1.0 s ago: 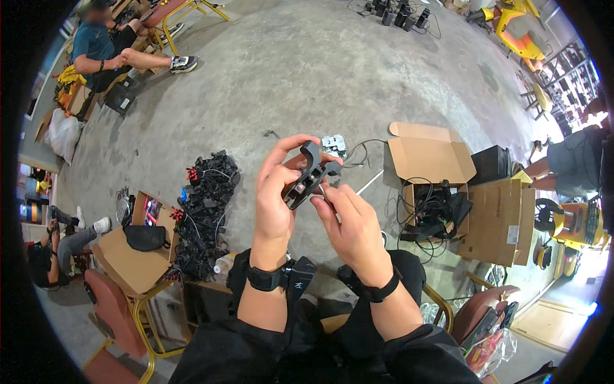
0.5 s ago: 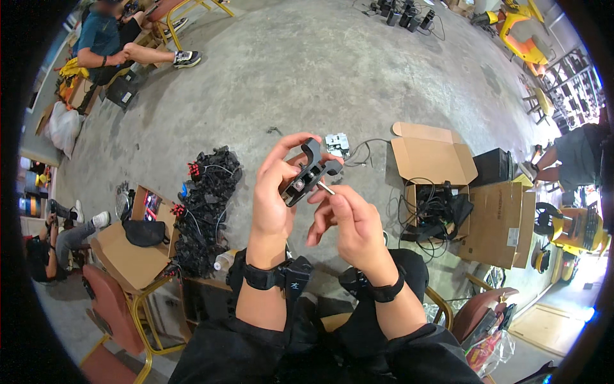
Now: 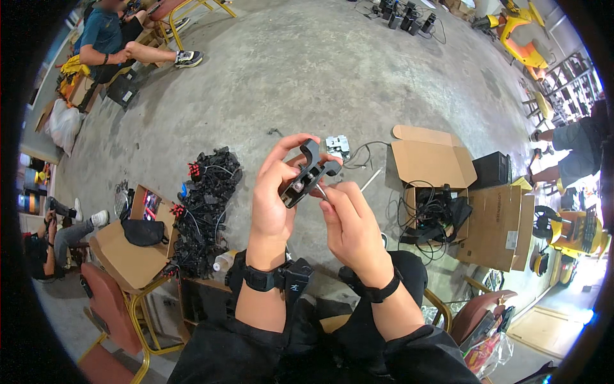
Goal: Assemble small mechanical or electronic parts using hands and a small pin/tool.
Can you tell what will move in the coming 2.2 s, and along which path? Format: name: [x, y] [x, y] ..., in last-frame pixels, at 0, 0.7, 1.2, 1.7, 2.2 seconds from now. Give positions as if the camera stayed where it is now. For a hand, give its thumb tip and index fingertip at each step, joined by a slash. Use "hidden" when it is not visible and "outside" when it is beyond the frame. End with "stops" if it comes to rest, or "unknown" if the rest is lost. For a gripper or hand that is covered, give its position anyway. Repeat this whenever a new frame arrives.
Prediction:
right hand: [323, 204]/[320, 192] [336, 196]/[316, 206] [326, 201]/[325, 188] [330, 199]/[319, 195] [327, 199]/[325, 187]

